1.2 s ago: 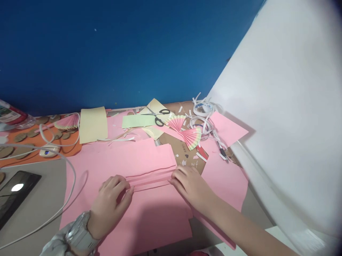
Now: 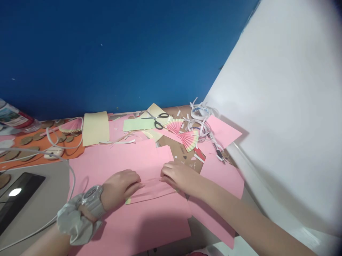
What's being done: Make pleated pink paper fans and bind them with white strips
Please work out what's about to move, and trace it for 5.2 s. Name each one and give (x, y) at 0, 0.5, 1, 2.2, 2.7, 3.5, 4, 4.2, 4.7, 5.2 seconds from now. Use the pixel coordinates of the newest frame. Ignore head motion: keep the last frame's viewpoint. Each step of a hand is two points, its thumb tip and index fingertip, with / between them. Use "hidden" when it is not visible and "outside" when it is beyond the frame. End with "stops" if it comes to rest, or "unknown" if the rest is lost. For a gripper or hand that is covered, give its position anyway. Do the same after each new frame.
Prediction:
pleated pink paper strip with yellow ends: (152, 189) (151, 189) (151, 188) (154, 187) (153, 187) (155, 180) (156, 186) (155, 187) (159, 183) (155, 184)
left hand: (143, 183)/(139, 187) (149, 181)/(147, 183) (125, 185)/(128, 185) (133, 186)/(135, 181) (130, 183)/(136, 178) (160, 182)/(155, 177) (164, 173)/(159, 182) (162, 170)/(161, 179) (144, 179)/(139, 188) (142, 180)/(142, 183)
right hand: (161, 178)/(167, 181) (153, 181)/(157, 180) (175, 178)/(170, 181) (171, 175)/(174, 177) (172, 181)/(174, 178) (165, 176)/(166, 178) (166, 162)/(169, 168) (165, 163)/(168, 169) (179, 165)/(183, 171) (167, 177)/(168, 177)

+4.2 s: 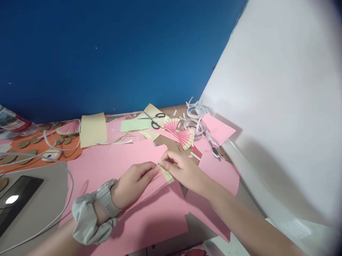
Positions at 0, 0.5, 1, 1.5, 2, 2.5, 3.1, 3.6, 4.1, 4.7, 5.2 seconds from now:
pleated pink paper strip with yellow ends: (152, 185) (156, 181) (152, 183) (151, 182) (152, 181) (153, 179) (152, 177) (152, 179) (152, 179) (152, 180) (152, 184)
left hand: (158, 168)/(158, 177) (142, 178)/(137, 187) (140, 179)/(140, 183) (140, 177)/(141, 180) (127, 182)/(129, 182) (128, 179)/(132, 174) (132, 176)/(134, 175) (131, 176)/(133, 177) (129, 177)/(131, 179) (129, 180)/(131, 182) (124, 187)/(132, 184)
right hand: (160, 161)/(164, 167) (175, 163)/(179, 169) (164, 175)/(165, 175) (164, 174)/(161, 176) (174, 175)/(171, 175) (177, 172)/(175, 176) (173, 167)/(172, 171) (172, 169)/(173, 173) (172, 169)/(173, 173) (177, 171)/(175, 176) (183, 178)/(172, 175)

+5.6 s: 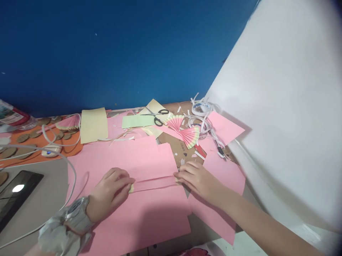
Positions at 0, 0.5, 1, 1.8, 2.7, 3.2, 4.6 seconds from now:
pleated pink paper strip with yellow ends: (154, 183) (152, 185) (150, 168) (151, 182) (151, 183) (151, 183) (148, 186)
left hand: (127, 185)/(135, 182) (133, 181)/(136, 174) (125, 175)/(129, 177) (139, 192)/(145, 190) (126, 192)/(132, 191) (126, 195)/(132, 191) (124, 197)/(125, 197)
right hand: (180, 179)/(175, 179) (170, 176)/(172, 175) (176, 171)/(173, 175) (164, 187)/(159, 186) (175, 187)/(170, 189) (177, 186)/(170, 187) (168, 183)/(172, 186)

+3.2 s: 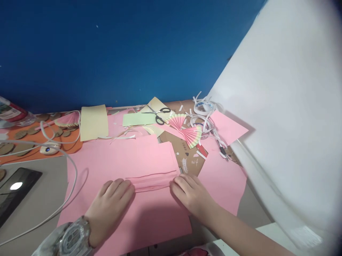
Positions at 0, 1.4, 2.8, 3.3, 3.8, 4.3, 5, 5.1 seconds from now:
pleated pink paper strip with yellow ends: (152, 182) (149, 185) (149, 180) (150, 181) (154, 173) (148, 160) (148, 158) (148, 156)
left hand: (127, 194)/(133, 190) (124, 196)/(126, 196) (131, 187)/(138, 183) (145, 178)/(144, 179) (152, 170)/(154, 173) (144, 156)/(142, 160) (137, 150)/(130, 159) (135, 148)/(128, 158)
right hand: (179, 186)/(172, 186) (170, 183)/(174, 186) (166, 184)/(160, 183) (168, 169)/(169, 176) (155, 171)/(157, 173) (155, 154)/(158, 159) (161, 151)/(165, 154) (162, 149)/(167, 153)

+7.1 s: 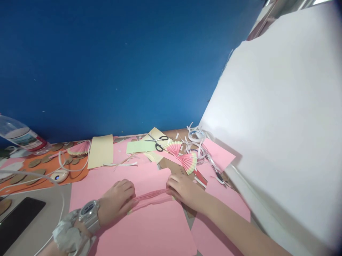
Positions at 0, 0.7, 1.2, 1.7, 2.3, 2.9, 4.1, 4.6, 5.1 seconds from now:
pleated pink paper strip with yellow ends: (151, 198) (152, 196) (152, 197) (151, 204) (149, 209) (154, 204) (153, 207) (151, 208) (150, 209)
left hand: (137, 198)/(134, 201) (131, 198)/(131, 201) (129, 199)/(134, 197) (130, 204)/(132, 207) (128, 225)/(138, 203) (150, 208)/(152, 200) (144, 213)/(149, 214) (141, 220)/(151, 214) (135, 217)/(137, 222)
right hand: (167, 190)/(169, 191) (170, 191)/(173, 194) (180, 192)/(174, 196) (174, 199)/(173, 203) (170, 198)/(173, 199) (181, 197)/(177, 201) (165, 208)/(160, 209) (160, 214)/(154, 210) (167, 211)/(164, 214)

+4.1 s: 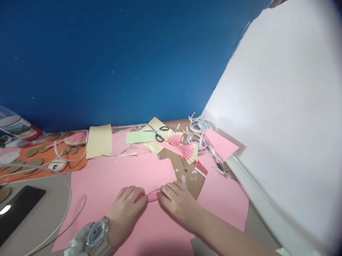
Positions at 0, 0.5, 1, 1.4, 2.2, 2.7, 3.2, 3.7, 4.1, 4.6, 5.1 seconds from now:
left hand: (144, 201)/(149, 202) (141, 207)/(150, 202) (135, 204)/(138, 209) (132, 202)/(129, 204) (137, 198)/(137, 196) (131, 198)/(130, 201) (144, 200)/(148, 200) (140, 196)/(137, 200) (138, 193)/(135, 198) (150, 199)/(152, 202) (137, 197)/(134, 200)
right hand: (164, 196)/(160, 197) (160, 202)/(154, 198) (167, 199)/(164, 202) (170, 195)/(173, 197) (180, 192)/(176, 197) (180, 193)/(177, 197) (163, 200)/(159, 200) (162, 193)/(165, 197) (165, 193)/(168, 197) (163, 199)/(162, 200) (170, 195)/(174, 199)

